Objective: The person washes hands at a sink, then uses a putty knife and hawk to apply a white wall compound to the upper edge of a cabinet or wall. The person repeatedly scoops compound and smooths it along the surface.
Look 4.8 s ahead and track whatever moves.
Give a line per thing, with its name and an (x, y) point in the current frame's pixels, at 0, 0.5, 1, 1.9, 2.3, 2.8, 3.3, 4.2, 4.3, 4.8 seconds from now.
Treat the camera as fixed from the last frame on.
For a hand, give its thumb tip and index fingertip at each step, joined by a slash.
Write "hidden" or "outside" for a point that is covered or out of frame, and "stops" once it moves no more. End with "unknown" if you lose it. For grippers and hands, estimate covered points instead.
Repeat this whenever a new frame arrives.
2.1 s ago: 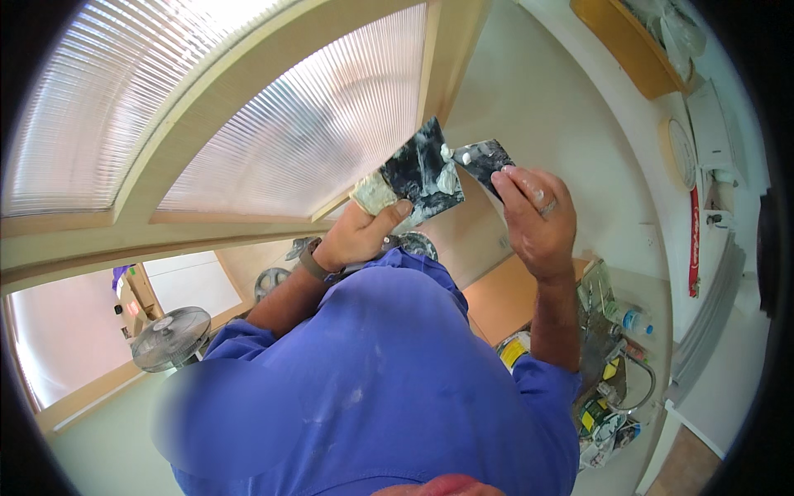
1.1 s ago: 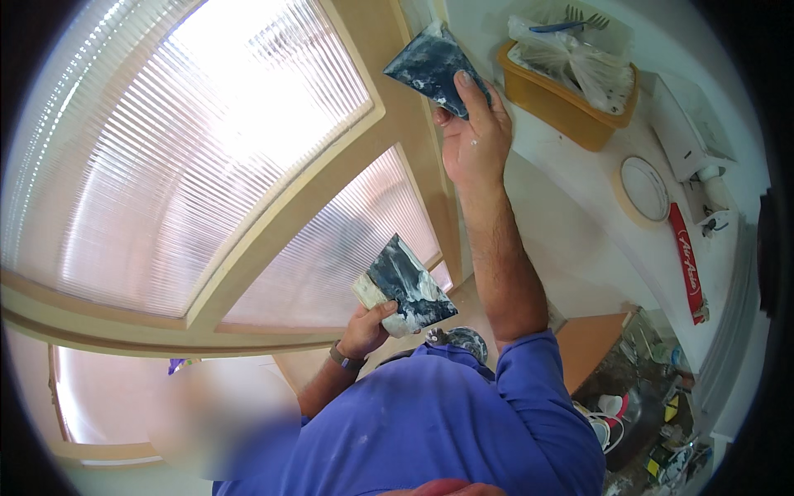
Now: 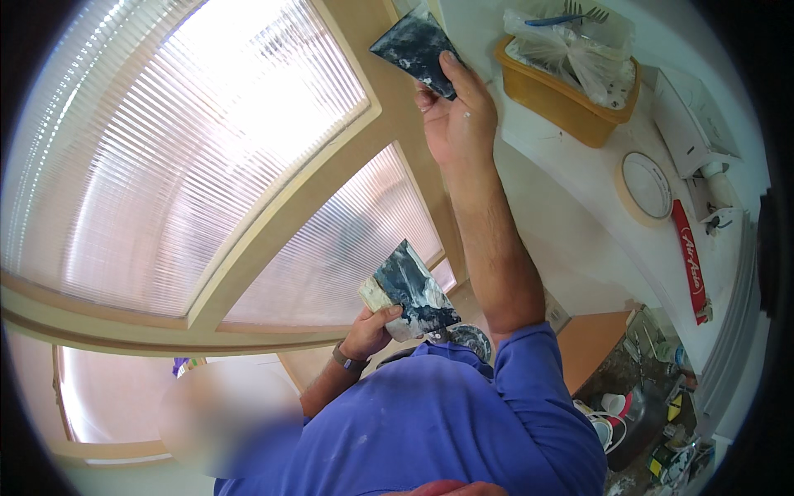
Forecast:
wide putty scraper with cream handle: (407, 293) (408, 298) (408, 301) (411, 307) (414, 310) (403, 296) (447, 283) (447, 298) (442, 299) (440, 301)
small dark putty blade: (418, 50) (423, 91) (435, 126) (419, 76) (462, 153) (496, 235) (498, 302) (484, 305) (476, 308) (505, 281)
left hand: (397, 307)/(407, 288) (398, 311)/(408, 292) (398, 314)/(410, 295) (401, 320)/(413, 301) (402, 322)/(413, 302) (391, 310)/(400, 288) (444, 309)/(449, 283) (427, 292)/(447, 285) (424, 294)/(445, 288) (420, 303)/(445, 294)
right hand: (454, 56)/(442, 54) (448, 96)/(441, 95) (459, 131)/(451, 129) (446, 82)/(437, 80) unknown

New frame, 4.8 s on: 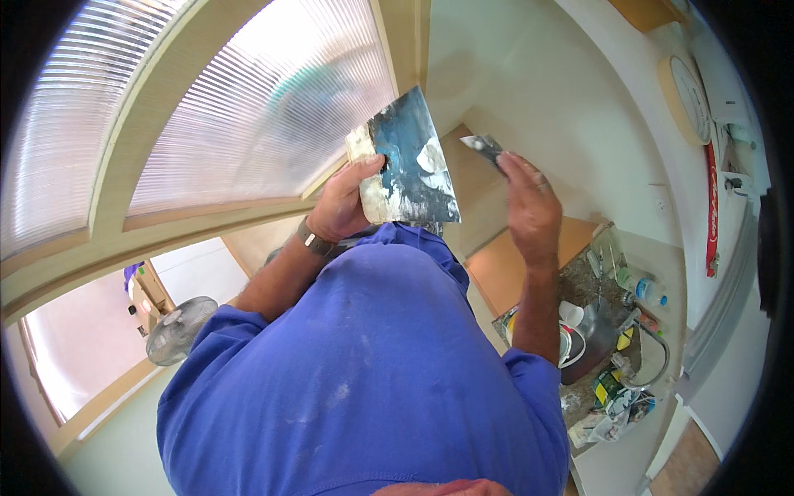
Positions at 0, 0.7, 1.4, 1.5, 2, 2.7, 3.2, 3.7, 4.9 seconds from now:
wide putty scraper with cream handle: (403, 164) (381, 175) (384, 141) (384, 144) (379, 149) (374, 145) (382, 149) (368, 154) (368, 153)
small dark putty blade: (488, 151) (484, 181) (462, 153) (460, 153) (465, 163) (463, 152) (460, 123) outside outside
left hand: (377, 164)/(410, 156) (357, 165)/(386, 159) (375, 163)/(388, 144) (375, 166)/(388, 148) (357, 161)/(383, 141) (363, 170)/(380, 139) (370, 177)/(385, 144) (353, 173)/(369, 144) (355, 175)/(374, 150)
right hand: (509, 184)/(506, 166) (498, 177)/(493, 173) (490, 181)/(484, 161) (488, 179)/(479, 160) (492, 191)/(483, 171) (481, 185)/(472, 167) (474, 163)/(468, 146) (482, 4)/outside outside

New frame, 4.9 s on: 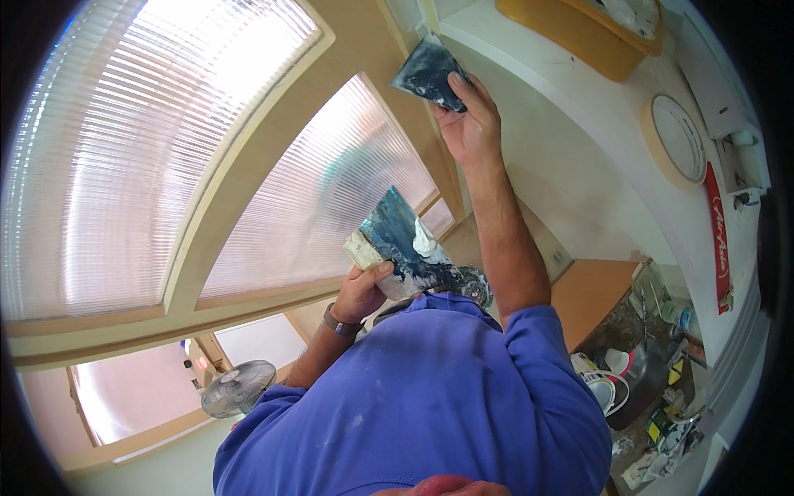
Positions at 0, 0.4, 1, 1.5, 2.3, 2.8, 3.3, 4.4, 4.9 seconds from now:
wide putty scraper with cream handle: (396, 244) (398, 244) (399, 247) (403, 241) (405, 228) (349, 229) (360, 223) (370, 227) (345, 232)
small dark putty blade: (431, 74) (427, 74) (427, 74) (471, 123) (546, 232) (460, 291) (412, 281) hidden hidden
left hand: (386, 266)/(402, 240) (388, 266)/(404, 241) (389, 268)/(405, 242) (392, 267)/(402, 245) (389, 256)/(401, 219) (385, 280)/(390, 245) (392, 272)/(386, 228) (376, 259)/(385, 236) (350, 261)/(358, 242)
right hand: (456, 75)/(450, 69) (451, 75)/(446, 70) (451, 76)/(442, 65) (491, 128)/(482, 119) (559, 242)/(561, 228) (520, 320)/(492, 329) (478, 311)/(441, 320) unknown

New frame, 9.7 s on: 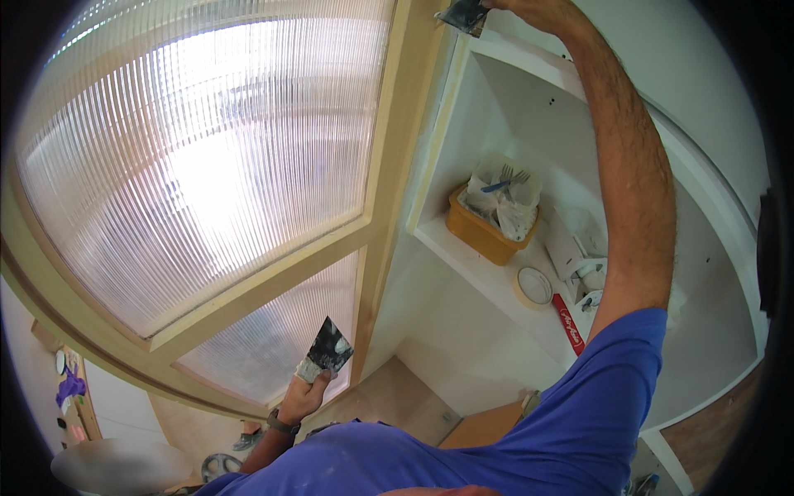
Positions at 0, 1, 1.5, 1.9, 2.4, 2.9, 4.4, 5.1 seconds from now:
wide putty scraper with cream handle: (325, 351) (345, 345) (386, 366) (372, 352) (366, 349) (360, 339) (367, 343) (363, 347)
small dark putty blade: (464, 15) (484, 116) (427, 361) (439, 357) (448, 346) (460, 343) (438, 328) (451, 272)
left hand: (326, 371)/(333, 359) (335, 362)/(345, 346) (367, 368)/(385, 359) (357, 360)/(374, 348) (353, 363)/(368, 348) (355, 360)/(362, 338) (374, 370)/(381, 359) (368, 366)/(373, 360)
right hand: (491, 2)/outside (509, 152)/(509, 138) (440, 361)/(433, 358) (452, 365)/(447, 361) (462, 352)/(457, 348) (473, 353)/(467, 344) (453, 331)/(444, 327) (473, 281)/(463, 266)

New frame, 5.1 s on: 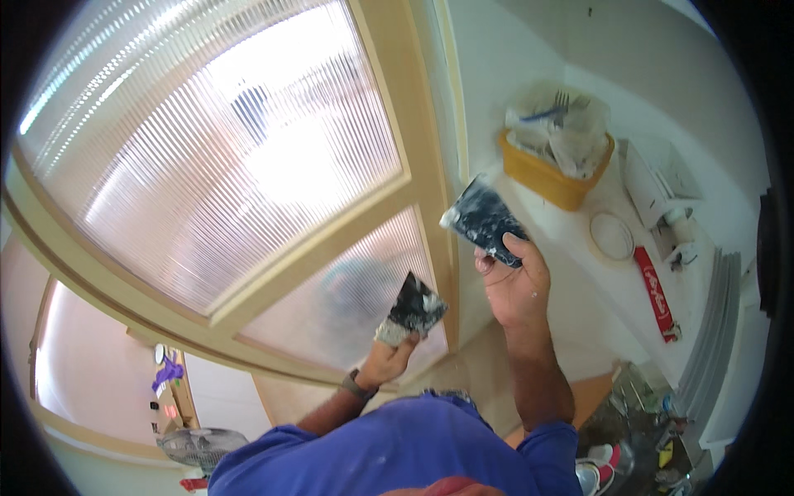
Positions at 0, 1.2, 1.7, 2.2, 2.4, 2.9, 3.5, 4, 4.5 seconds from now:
wide putty scraper with cream handle: (411, 311) (386, 321) (387, 320) (388, 321) (388, 320) (388, 319) (390, 322) stops
small dark putty blade: (483, 221) outside (400, 0) outside outside outside (399, 18) (407, 20) outside
left hand: (415, 332)/(423, 324) (389, 346)/(395, 332) (389, 345)/(394, 330) (391, 345)/(394, 328) (390, 345)/(393, 328) (390, 344)/(395, 330) (392, 347)/(397, 328) (392, 349)/(399, 334) (391, 352)/(397, 336)
right hand: (510, 230)/(499, 212) (416, 8)/outside (418, 28)/(418, 9) (409, 3)/outside (413, 18)/outside (406, 1)/outside (418, 49)/(418, 29) (426, 52)/(427, 33) outside

